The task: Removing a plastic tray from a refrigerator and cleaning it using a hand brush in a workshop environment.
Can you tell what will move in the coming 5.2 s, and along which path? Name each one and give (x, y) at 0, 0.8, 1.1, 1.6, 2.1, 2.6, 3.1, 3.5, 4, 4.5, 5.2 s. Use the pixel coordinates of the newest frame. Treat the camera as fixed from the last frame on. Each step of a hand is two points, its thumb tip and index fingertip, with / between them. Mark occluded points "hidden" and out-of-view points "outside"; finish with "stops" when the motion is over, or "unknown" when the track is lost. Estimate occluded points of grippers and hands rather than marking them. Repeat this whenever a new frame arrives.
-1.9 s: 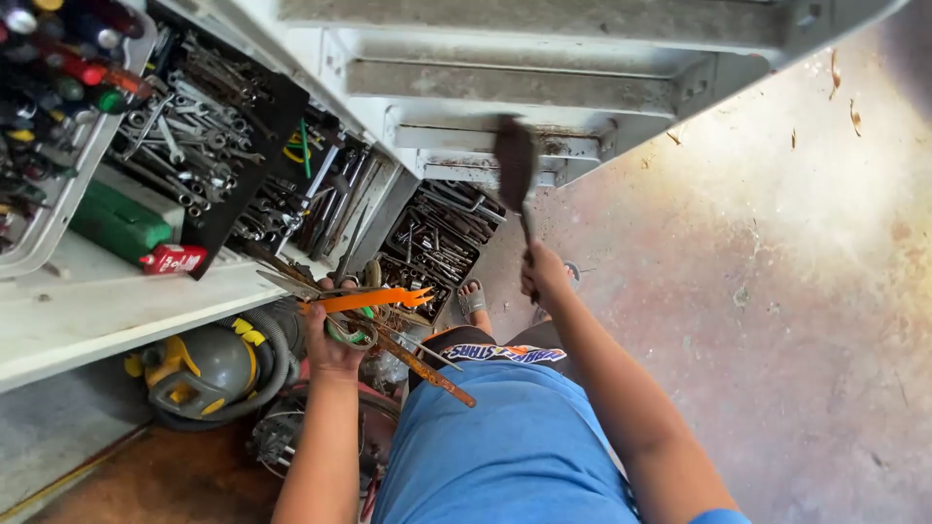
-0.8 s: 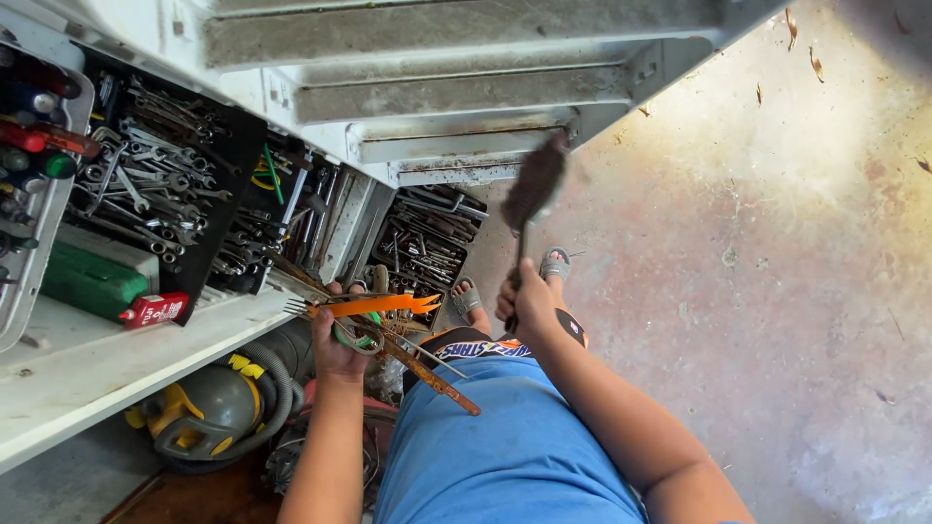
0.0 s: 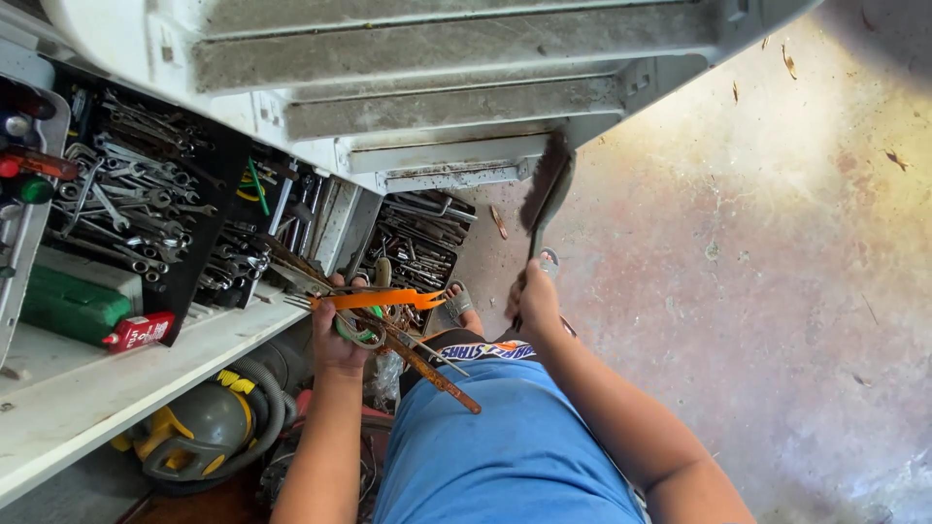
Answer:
hand brush: (540, 221) (538, 229) (467, 208) (558, 193) (448, 188) (504, 224) (555, 192) (544, 201) (542, 203) (548, 220) (471, 209)
bunch of tools with orange pry tool: (364, 317) (359, 312) (361, 310) (347, 323) (341, 322) (334, 345) (331, 350) (339, 346) (342, 344) stops
left hand: (325, 298)/(338, 283) (317, 298)/(328, 283) (320, 296)/(333, 278) (303, 316)/(317, 293) (296, 314)/(311, 288) (288, 348)/(308, 324) (274, 349)/(300, 328) (281, 335)/(305, 313) (291, 340)/(305, 303) (299, 333)/(314, 299) (299, 343)/(310, 309)
right hand: (532, 262)/(521, 281) (583, 312)/(582, 291) (510, 286)/(493, 276) (557, 271)/(546, 257) (466, 279)/(461, 265) (505, 286)/(485, 286) (590, 265)/(572, 263) (559, 251)/(561, 252) (540, 248)/(545, 254) (526, 262)/(527, 265) (490, 244)/(486, 253)

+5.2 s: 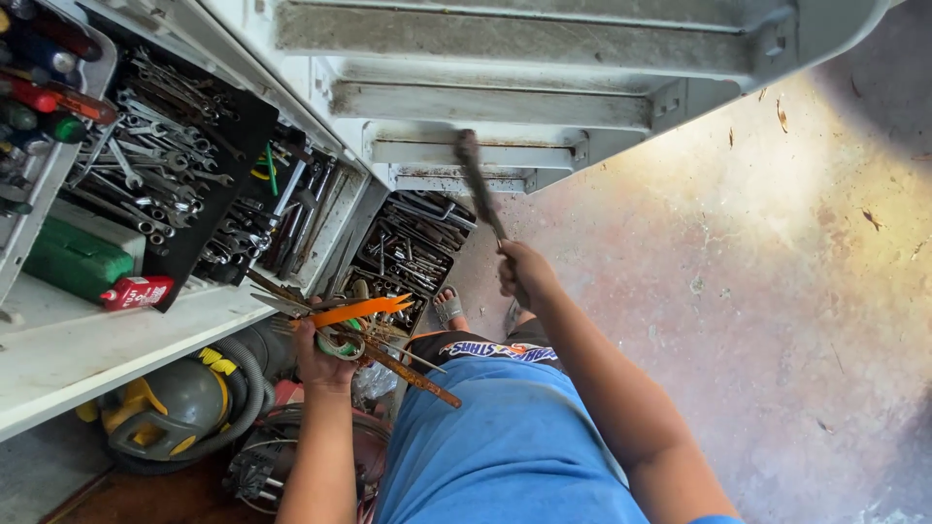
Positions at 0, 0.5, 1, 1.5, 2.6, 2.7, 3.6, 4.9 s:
hand brush: (488, 208) (424, 209) (488, 215) (451, 215) (488, 204) (479, 207) (490, 201) (573, 230)
bunch of tools with orange pry tool: (351, 326) (341, 339) (330, 340) (332, 344) (332, 351) (332, 353) (336, 350) (343, 324)
left hand: (303, 319)/(316, 287) (294, 332)/(307, 303) (277, 336)/(292, 308) (282, 337)/(298, 308) (285, 348)/(297, 324) (287, 348)/(297, 322) (292, 341)/(302, 314) (295, 313)/(314, 288)
right hand: (502, 243)/(498, 252) (451, 233)/(442, 246) (495, 252)/(488, 264) (467, 249)/(457, 264) (494, 235)/(487, 244) (482, 244)/(473, 250) (502, 237)/(494, 246) (565, 282)/(575, 270)

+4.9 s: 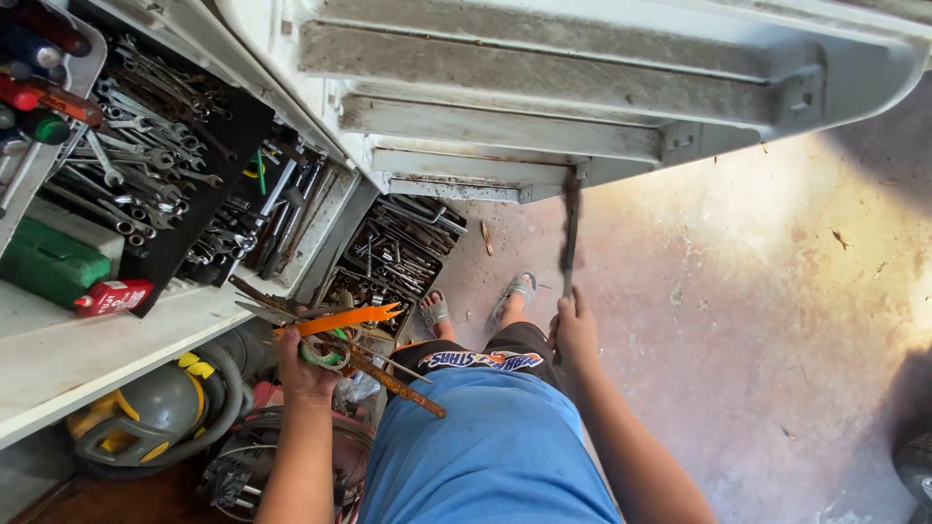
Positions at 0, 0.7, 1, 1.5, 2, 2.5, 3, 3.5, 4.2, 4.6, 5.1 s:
hand brush: (569, 247) (560, 232) (527, 233) (477, 214) (514, 261) (472, 215) (442, 211) (416, 216) (460, 248) (420, 210) (444, 214)
bunch of tools with orange pry tool: (336, 338) (333, 338) (334, 342) (326, 350) (317, 355) (318, 357) (326, 353) (346, 359) (375, 357) (388, 359) (393, 354)
left hand: (287, 326)/(307, 299) (283, 325)/(312, 308) (288, 338)/(310, 308) (275, 334)/(312, 331) (268, 337)/(297, 338) (274, 345)/(291, 338) (279, 341)/(296, 327) (305, 343)/(319, 322) (342, 350)/(347, 331) (363, 355)/(366, 345) (364, 350)/(367, 339)
right hand: (560, 300)/(570, 287) (541, 263)/(552, 253) (521, 277)/(531, 261) (484, 274)/(492, 249) (523, 312)/(528, 292) (494, 260)/(489, 246) (471, 258)/(464, 243) (447, 267)/(437, 253) (470, 280)/(472, 270) (438, 233)/(435, 225) (462, 237)/(463, 230)

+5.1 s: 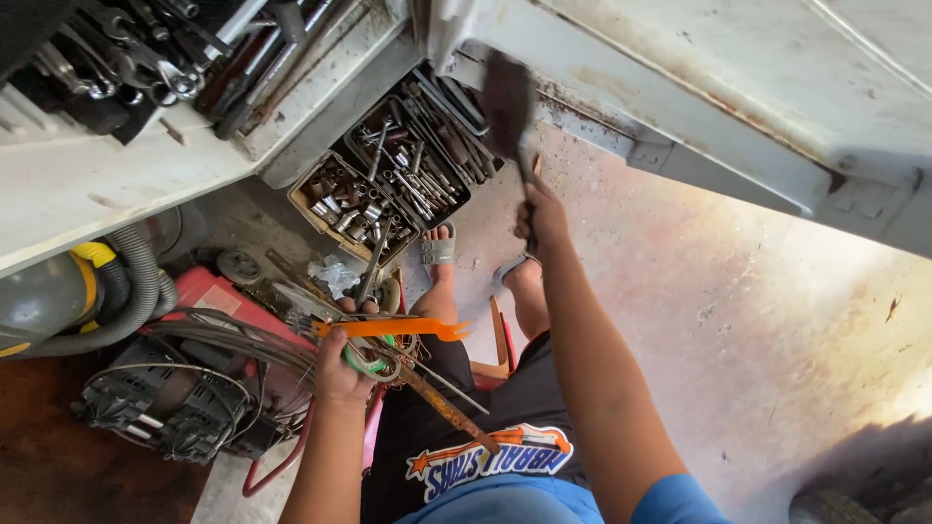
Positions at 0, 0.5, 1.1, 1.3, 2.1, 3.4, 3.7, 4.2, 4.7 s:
hand brush: (514, 138) (517, 153) (600, 197) (584, 197) (474, 119) (522, 239) (492, 193) (484, 235) (546, 168)
bunch of tools with orange pry tool: (383, 346) (408, 341) (397, 346) (394, 355) (376, 367) (295, 416) (279, 403) (256, 396) (271, 378)
left hand: (339, 331)/(349, 309) (369, 323)/(378, 302) (364, 327)/(372, 307) (360, 336)/(368, 316) (347, 353)/(355, 333) (229, 419)/(247, 384) (200, 413)/(237, 385) (146, 401)/(206, 363) (178, 376)/(226, 349)
right hand: (528, 186)/(529, 172) (519, 209)/(522, 196) (568, 219)/(574, 216) (552, 237)/(555, 234) (487, 158)/(482, 146) (531, 377)/(525, 314) (519, 295)/(492, 271) (541, 309)/(524, 277) (584, 264)/(575, 232)

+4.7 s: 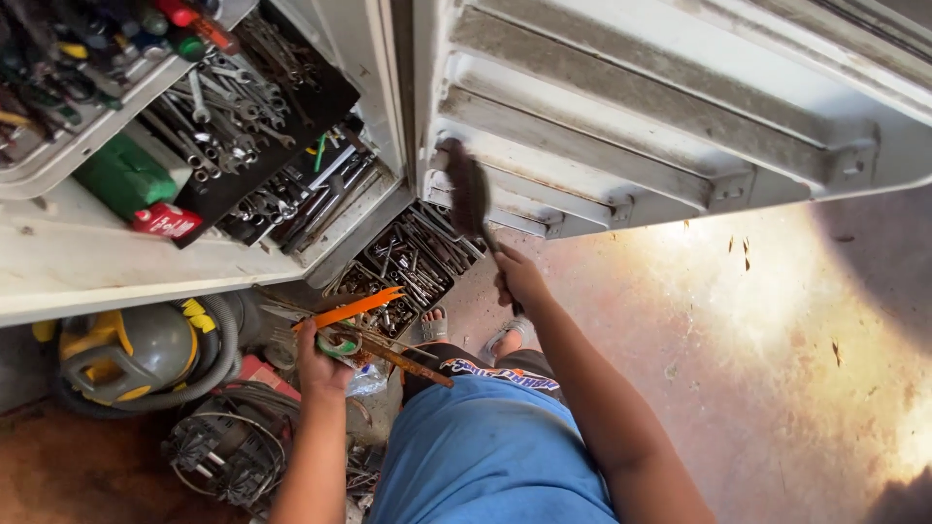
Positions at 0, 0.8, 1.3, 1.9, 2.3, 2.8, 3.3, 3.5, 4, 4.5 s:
hand brush: (475, 214) (590, 265) (527, 254) (584, 264) (585, 266) (567, 318) (526, 304) (510, 274) (322, 141) outside
bunch of tools with orange pry tool: (347, 329) (361, 308) (356, 310) (357, 306) (357, 312) (368, 304) (377, 316) (384, 315) (364, 330) (357, 346)
left hand: (306, 320)/(325, 314) (324, 291)/(345, 292) (327, 282)/(339, 288) (327, 282)/(342, 285) (326, 291)/(341, 293) (327, 285)/(351, 284) (341, 299)/(364, 298) (351, 306)/(369, 300) (324, 322)/(347, 318) (317, 346)/(333, 339)
right hand: (499, 253)/(497, 247) (556, 324)/(579, 310) (523, 301)/(521, 309) (552, 292)/(551, 298) (551, 286)/(544, 296) (556, 350)/(553, 361) (533, 345)/(546, 342) (542, 332)/(547, 320) (489, 256)/(488, 211) outside

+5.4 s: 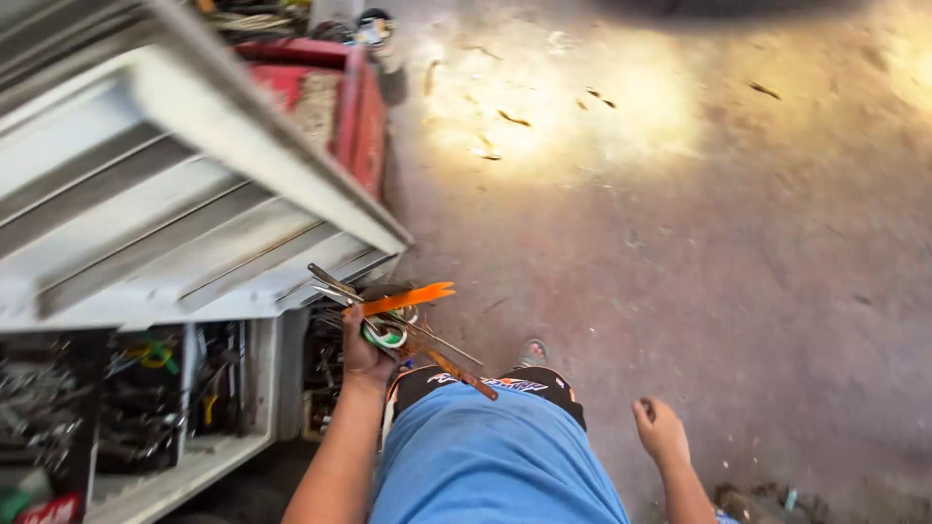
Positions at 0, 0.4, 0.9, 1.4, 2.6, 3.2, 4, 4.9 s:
bunch of tools with orange pry tool: (393, 316) (527, 276) (405, 336) (250, 433) (152, 517) (171, 514) outside outside
left hand: (356, 305)/(382, 289) (497, 253)/(518, 245) (365, 339)/(385, 313) (208, 451)/(233, 441) outside/(138, 523) outside/(160, 523) outside outside
right hand: (634, 404)/(639, 402) (688, 429)/(688, 430) (653, 293)/(648, 286) (222, 296)/(193, 292) outside outside outside outside

